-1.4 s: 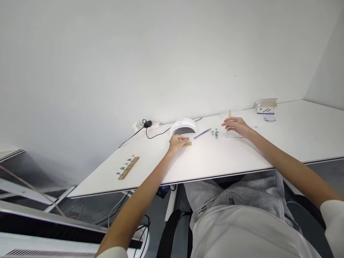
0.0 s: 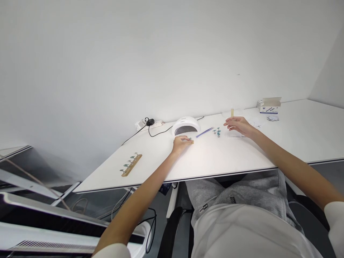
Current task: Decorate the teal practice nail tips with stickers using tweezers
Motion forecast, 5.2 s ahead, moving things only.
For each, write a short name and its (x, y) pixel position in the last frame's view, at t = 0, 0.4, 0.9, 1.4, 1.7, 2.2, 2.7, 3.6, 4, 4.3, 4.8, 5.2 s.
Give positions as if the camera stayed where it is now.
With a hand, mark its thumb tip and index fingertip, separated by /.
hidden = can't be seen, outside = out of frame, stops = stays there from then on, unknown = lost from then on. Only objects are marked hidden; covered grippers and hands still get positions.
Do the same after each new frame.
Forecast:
purple tweezers: (205, 132) (205, 132) (205, 132) (205, 132) (205, 132) (205, 132) (211, 129) (204, 129) (206, 131) (201, 136) (205, 137) (210, 134)
teal nail tip on stand: (191, 140) (191, 139) (183, 135) stops
left hand: (194, 141)/(190, 141) (191, 141)/(188, 138) (185, 142)/(184, 140) (183, 113)/(185, 112) (202, 122)/(207, 120) (205, 129)/(209, 128) (213, 132)/(213, 132) (208, 132)/(210, 132) (202, 132)/(204, 133) (198, 136)/(200, 137) (202, 137)/(204, 137) (206, 135)/(207, 135)
right hand: (226, 123)/(227, 122) (226, 123)/(227, 122) (226, 124)/(227, 123) (245, 110)/(241, 109) (251, 106)/(245, 104) (242, 119)/(237, 119) (225, 129)/(224, 129) (225, 123)/(222, 122) (235, 121)/(232, 120) (235, 121)/(230, 121) (233, 124)/(229, 125) (233, 125)/(229, 126)

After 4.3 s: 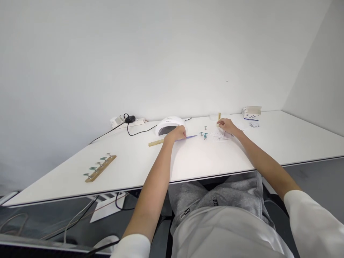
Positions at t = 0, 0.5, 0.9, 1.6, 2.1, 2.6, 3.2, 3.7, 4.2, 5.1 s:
purple tweezers: (187, 138) (191, 138) (196, 136) (191, 139) (193, 139) (193, 138) (194, 139) stops
left hand: (184, 138)/(186, 139) (188, 140)/(189, 140) (192, 137)/(193, 137) (189, 140)/(190, 140) (191, 140)/(192, 140) (190, 140)/(191, 140) (192, 140)/(193, 140) (192, 139)/(194, 140) (190, 138)/(192, 139) (192, 137)/(192, 137)
right hand: (221, 125)/(217, 125) (219, 128)/(215, 129) (219, 129)/(215, 129) (219, 130)/(216, 130) (219, 130)/(216, 130) (219, 130)/(217, 131) (219, 130)/(217, 131) (219, 130)/(217, 131) (219, 131)/(217, 131) (229, 125)/(226, 125)

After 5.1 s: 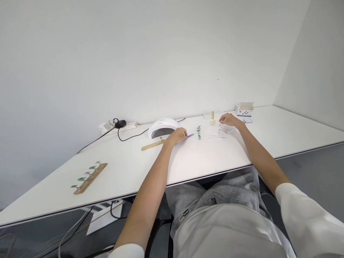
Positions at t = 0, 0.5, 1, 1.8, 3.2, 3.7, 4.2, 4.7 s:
purple tweezers: (188, 136) (189, 135) (189, 135) (188, 135) (185, 138) (185, 135) (186, 120) (193, 123)
white nail sticker sheet: (213, 134) (213, 134) (214, 137) (216, 129) (205, 114) stops
left hand: (187, 138)/(186, 137) (188, 136)/(187, 136) (187, 136)/(187, 136) (187, 136)/(187, 136) (188, 129)/(187, 128) (182, 137)/(184, 136) (188, 122)/(189, 122) (196, 124)/(195, 125)
right hand: (222, 123)/(220, 123) (212, 134)/(209, 128) (216, 142)/(205, 136) (215, 128)/(216, 129) (206, 119)/(208, 120) (206, 119)/(207, 120) (206, 120)/(207, 121) (204, 121)/(206, 124)

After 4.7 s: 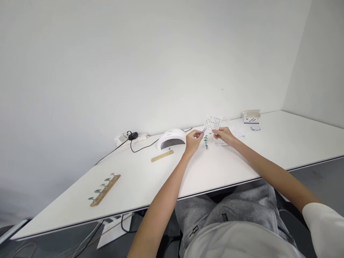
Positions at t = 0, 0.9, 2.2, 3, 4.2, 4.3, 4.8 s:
purple tweezers: (200, 133) (204, 140) stops
left hand: (204, 133)/(203, 135) (208, 139)/(205, 141) stops

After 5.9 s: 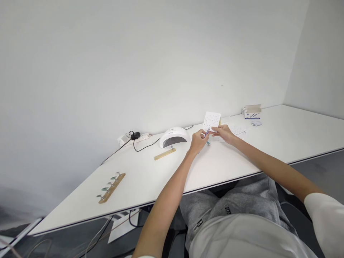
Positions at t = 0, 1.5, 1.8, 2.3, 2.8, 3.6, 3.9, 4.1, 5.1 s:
left hand: (210, 134)/(206, 137) (211, 135)/(208, 138) (210, 133)/(208, 135) (203, 128)/(202, 128) (205, 134)/(207, 134) stops

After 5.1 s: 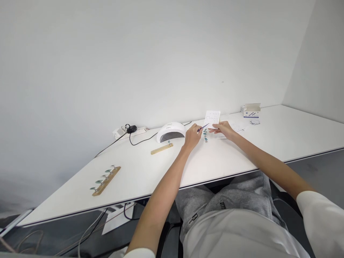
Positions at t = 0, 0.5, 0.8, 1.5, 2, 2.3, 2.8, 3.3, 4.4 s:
white nail sticker sheet: (212, 119) (212, 119) (215, 121) (218, 129) stops
teal nail tip on stand: (206, 140) (206, 140) (206, 140) (206, 140) (206, 140) (206, 139) (208, 135) (209, 129) (213, 123)
right hand: (212, 125)/(211, 126) (212, 125)/(211, 126) (216, 126)/(215, 126) (223, 132)/(225, 128) (209, 142)/(208, 139) (206, 142)/(206, 141) (207, 137)/(207, 138) (207, 131)/(208, 131) (212, 123)/(214, 123)

